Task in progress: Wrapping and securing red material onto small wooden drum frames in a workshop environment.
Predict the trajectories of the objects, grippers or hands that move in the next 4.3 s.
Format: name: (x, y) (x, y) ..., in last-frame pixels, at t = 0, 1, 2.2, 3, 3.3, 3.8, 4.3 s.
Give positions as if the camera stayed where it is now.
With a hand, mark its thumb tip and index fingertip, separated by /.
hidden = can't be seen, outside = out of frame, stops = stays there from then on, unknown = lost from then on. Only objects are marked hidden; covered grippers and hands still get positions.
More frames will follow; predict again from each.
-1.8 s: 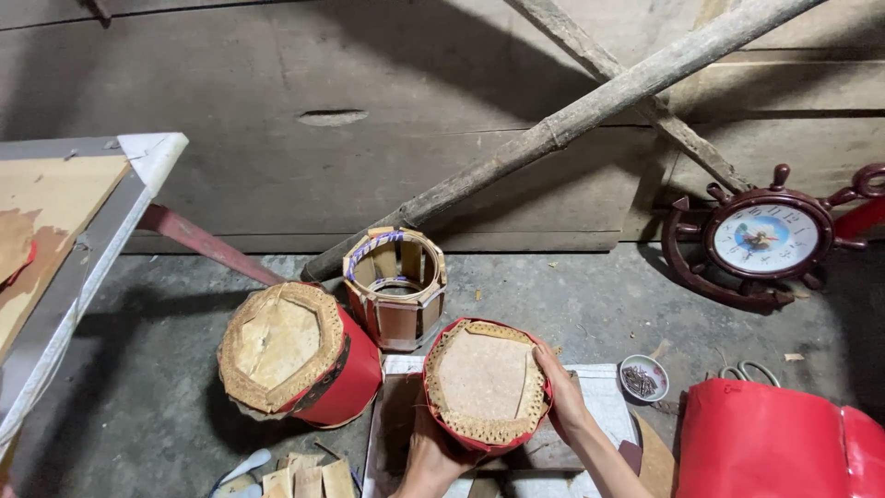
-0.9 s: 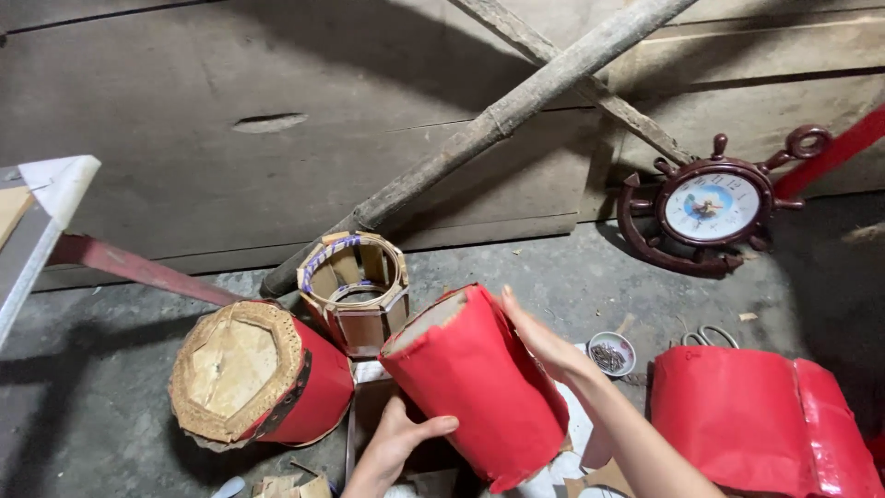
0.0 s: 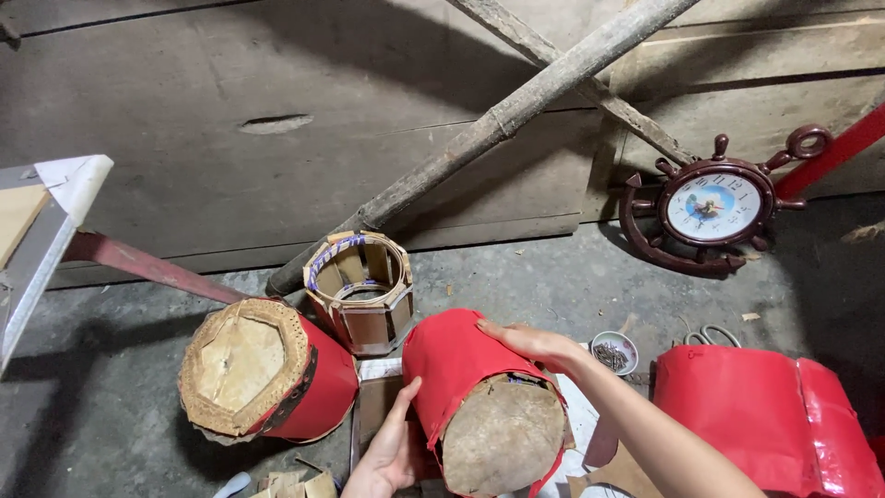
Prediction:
drum wrapped in loose red sheet: (484, 401) (457, 388) (460, 395) stops
left hand: (419, 376)/(457, 390) (482, 440)/(425, 377) (403, 467)/(382, 416) (395, 445)/(377, 402) (398, 438)/(379, 401) (396, 453)/(377, 402) (453, 472)/(403, 405)
right hand: (477, 320)/(479, 344) (520, 326)/(480, 333) (509, 323)/(475, 335) (525, 361)/(521, 354) (525, 359)/(503, 355) (525, 363)/(519, 352) (522, 362)/(502, 365)

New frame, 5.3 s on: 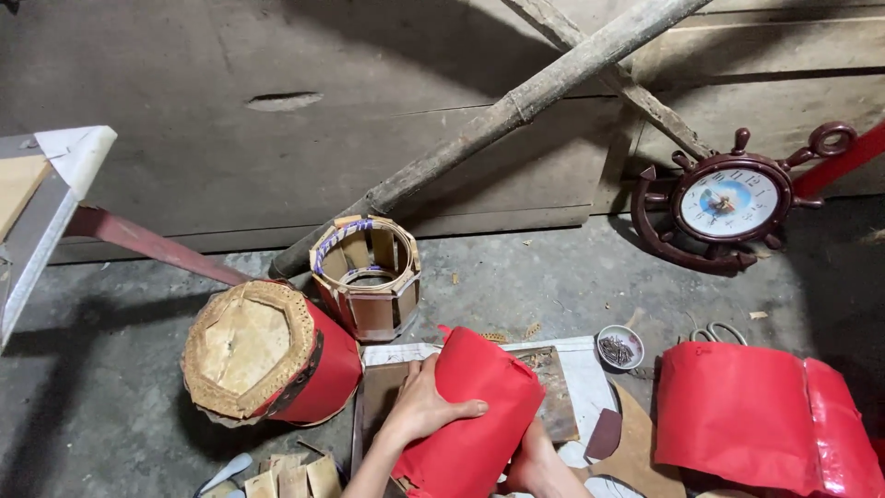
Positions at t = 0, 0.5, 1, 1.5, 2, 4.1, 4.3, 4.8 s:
left hand: (487, 409)/(437, 352) (492, 404)/(445, 353) (476, 403)/(448, 362) (495, 416)/(443, 368) (501, 438)/(436, 381) outside outside outside
right hand: (529, 392)/(509, 402) (532, 398)/(559, 371) (451, 378)/(446, 365) (446, 378)/(444, 373) (445, 385)/(438, 370) (456, 389)/(455, 372) (450, 390)/(450, 373) (446, 390)/(448, 370)

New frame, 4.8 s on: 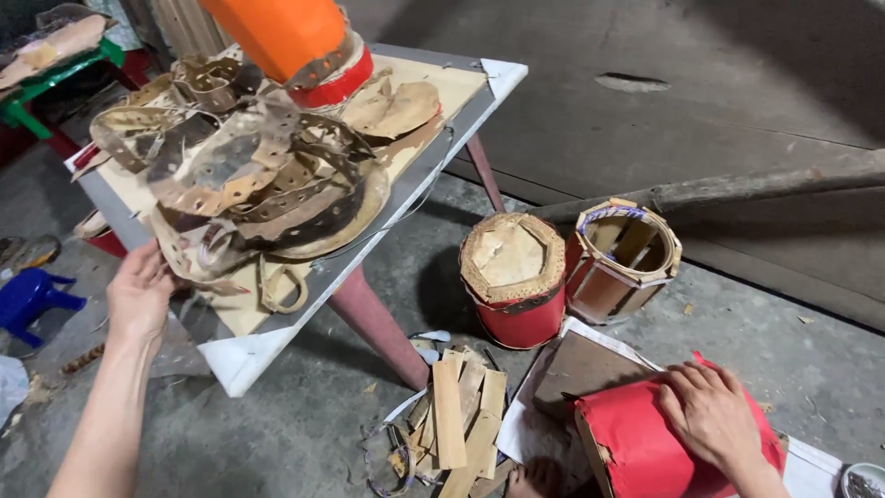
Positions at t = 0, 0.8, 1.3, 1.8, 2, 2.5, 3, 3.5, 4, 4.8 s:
drum wrapped in loose red sheet: (671, 434) (672, 433) (676, 442) (670, 436) (665, 431) (671, 416) stops
roll of white tape: (213, 249) (167, 254) (265, 307) (372, 365) (586, 333) (641, 332) (621, 356) (605, 351) stops
left hand: (186, 270)/(166, 241) (168, 260)/(167, 252) unknown
right hand: (656, 388)/(661, 376) (654, 386)/(659, 377) (658, 382)/(666, 380) (653, 377)/(662, 374) (652, 379)/(659, 374) (656, 370)/(659, 363) stops

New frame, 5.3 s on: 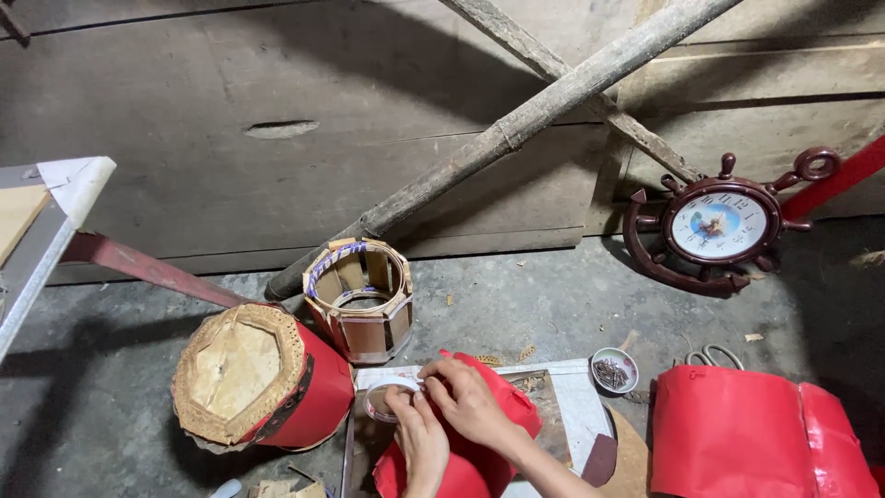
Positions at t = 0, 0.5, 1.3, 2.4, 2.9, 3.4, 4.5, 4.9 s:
roll of white tape: (394, 400) (405, 385) (465, 372) (451, 381) (451, 385) (457, 386) (450, 393) (446, 391)
left hand: (418, 396)/(404, 384) (433, 405)/(391, 377) (425, 410)/(410, 372) (456, 424)/(456, 410) (463, 428)/(458, 410) (458, 431)/(462, 413) (454, 431)/(452, 421) (449, 429)/(451, 417)
right hand: (431, 379)/(423, 379) (417, 393)/(421, 394) (466, 403)/(465, 402) (470, 388)/(466, 384) (463, 406)/(464, 400) (453, 416)/(461, 398) (450, 384)/(454, 376) (450, 381)/(452, 375)

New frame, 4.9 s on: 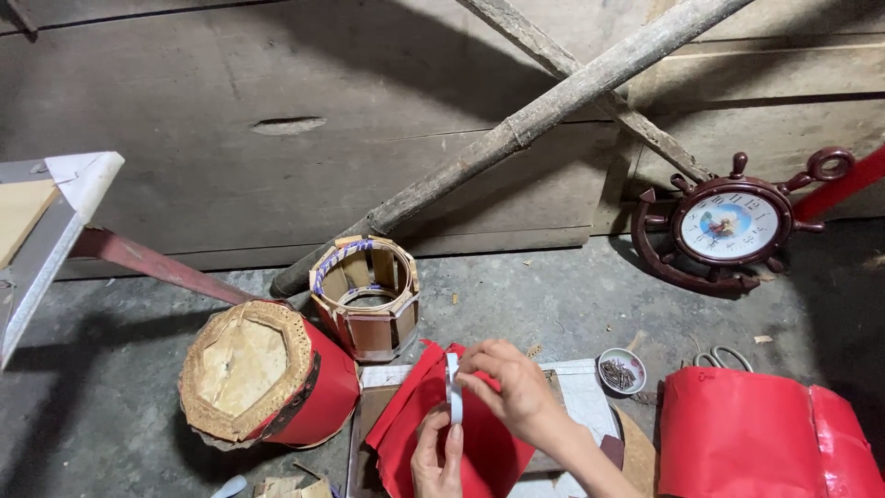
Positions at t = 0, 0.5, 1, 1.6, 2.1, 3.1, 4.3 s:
roll of white tape: (454, 390) (455, 397) (454, 398) (450, 399) (446, 402) (390, 397) hidden
left hand: (455, 429)/(458, 417) (449, 429)/(454, 413) (449, 431)/(450, 419) (446, 434)/(446, 420) (451, 438)/(449, 426) (393, 423)/(401, 413) unknown
right hand: (458, 381)/(460, 375) (478, 356)/(478, 365) (488, 357)/(493, 377) (490, 345)/(488, 346) (504, 327)/(501, 333) (434, 421)/(425, 393) (436, 428)/(433, 408)

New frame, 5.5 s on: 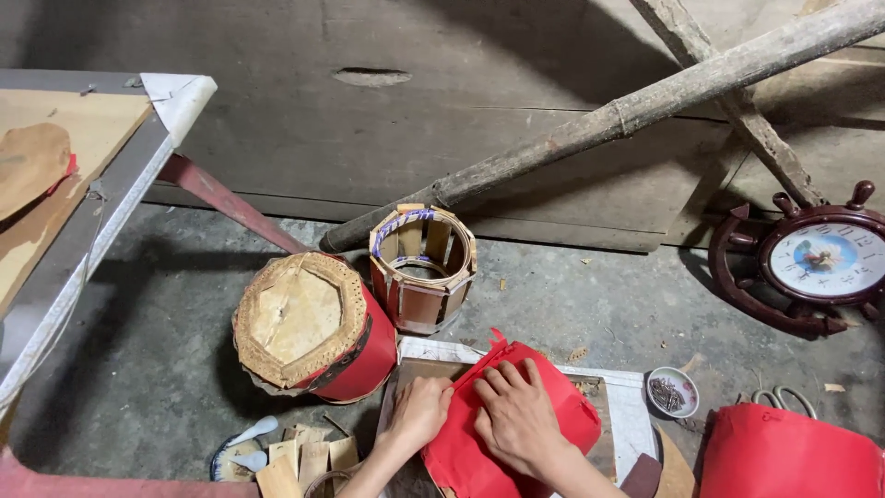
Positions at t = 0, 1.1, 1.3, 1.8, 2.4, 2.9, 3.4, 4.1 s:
left hand: (448, 390)/(449, 402) (456, 396)/(462, 396) (456, 399)/(463, 395) (508, 473)/(459, 396) (506, 480)/(471, 389) (504, 475)/(484, 372) (506, 469)/(485, 354) (484, 442)/(481, 346)
right hand: (476, 410)/(478, 386) (467, 393)/(478, 375) (467, 393)/(479, 378) (467, 390)/(476, 374) (617, 457)/(621, 450) (568, 445)/(554, 441) (596, 437)/(549, 424) (575, 437)/(540, 429)

